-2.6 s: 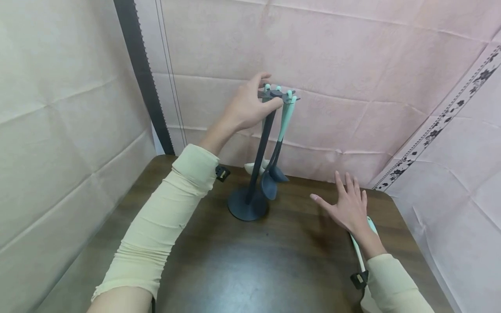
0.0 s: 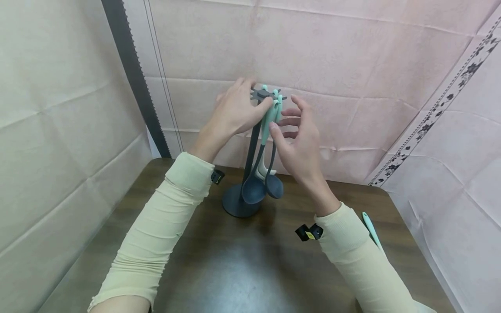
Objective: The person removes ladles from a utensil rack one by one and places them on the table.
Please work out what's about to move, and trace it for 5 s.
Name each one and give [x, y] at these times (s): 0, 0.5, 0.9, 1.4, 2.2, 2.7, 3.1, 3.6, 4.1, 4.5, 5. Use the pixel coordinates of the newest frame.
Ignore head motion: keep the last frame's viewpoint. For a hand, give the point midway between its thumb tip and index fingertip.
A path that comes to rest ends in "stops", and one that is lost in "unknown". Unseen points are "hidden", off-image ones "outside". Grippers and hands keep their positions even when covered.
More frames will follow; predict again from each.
dark gray ladle with mint handle: [261, 149] [257, 150] [264, 153] [264, 158] [267, 159] [269, 160] [277, 159] [280, 161] [287, 162] [297, 165] [304, 176]
right hand: [279, 111] [268, 109] [270, 111] [269, 111] [275, 109] [277, 111] [285, 110] [290, 111] [299, 113] [305, 117] [309, 131]

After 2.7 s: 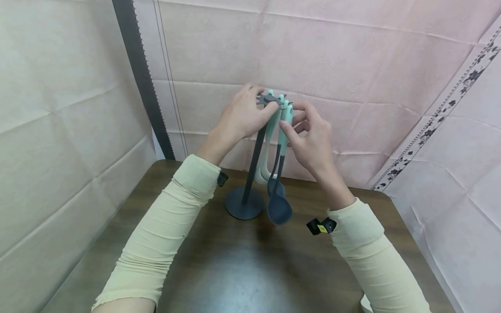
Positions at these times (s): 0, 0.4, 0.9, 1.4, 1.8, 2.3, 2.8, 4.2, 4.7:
dark gray ladle with mint handle: [282, 160] [288, 160] [293, 161] [299, 163] [307, 166] [312, 178] [318, 187] [329, 222] [330, 229]
right hand: [284, 115] [291, 113] [296, 114] [304, 116] [310, 120] [314, 134] [320, 143] [324, 176] [326, 186]

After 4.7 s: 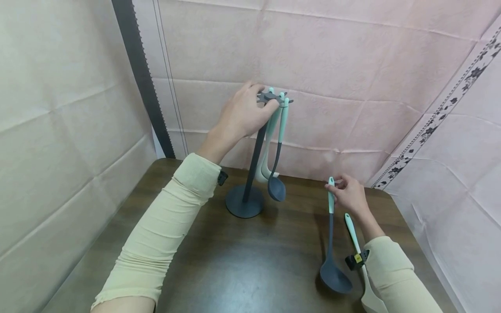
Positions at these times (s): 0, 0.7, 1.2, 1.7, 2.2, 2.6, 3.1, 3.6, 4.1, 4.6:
dark gray ladle with mint handle: [331, 228] [333, 237] [335, 243] [336, 246] [335, 248] [334, 249] [333, 251] stops
right hand: [327, 184] [328, 193] [328, 198] [327, 202] [326, 204] [324, 207] [321, 211] stops

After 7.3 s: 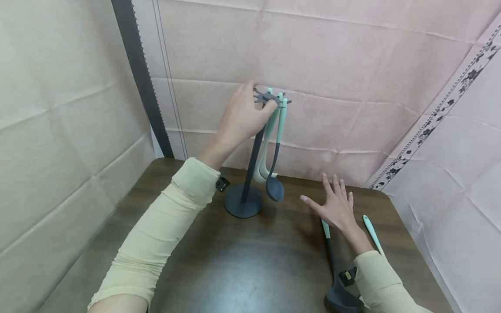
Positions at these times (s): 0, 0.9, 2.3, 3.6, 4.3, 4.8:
dark gray ladle with mint handle: [277, 148] [277, 148] [277, 148] [263, 155] [271, 157] [273, 156]
left hand: [263, 91] [254, 84] [255, 91] stops

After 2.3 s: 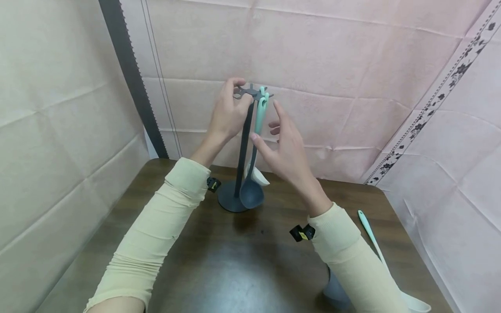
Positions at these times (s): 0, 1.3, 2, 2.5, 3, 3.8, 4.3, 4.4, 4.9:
dark gray ladle with mint handle: [254, 151] [251, 153] [259, 154] [262, 153] [262, 153] [270, 153] [281, 155] [282, 156] [285, 163]
right hand: [262, 117] [257, 109] [260, 109] [260, 108] [262, 108] [275, 108] [288, 108] [289, 110] [291, 119]

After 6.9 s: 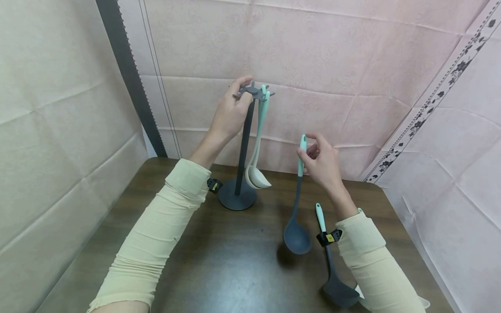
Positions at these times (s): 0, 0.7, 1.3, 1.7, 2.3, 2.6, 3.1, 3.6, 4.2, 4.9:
dark gray ladle with mint handle: [298, 188] [302, 200] [303, 209] [303, 215] [302, 223] [302, 226] [302, 231] [302, 236] [301, 240] [301, 243]
right hand: [299, 142] [300, 155] [300, 164] [299, 170] [298, 178] [297, 182] [296, 187] [296, 192] [295, 198] [293, 202]

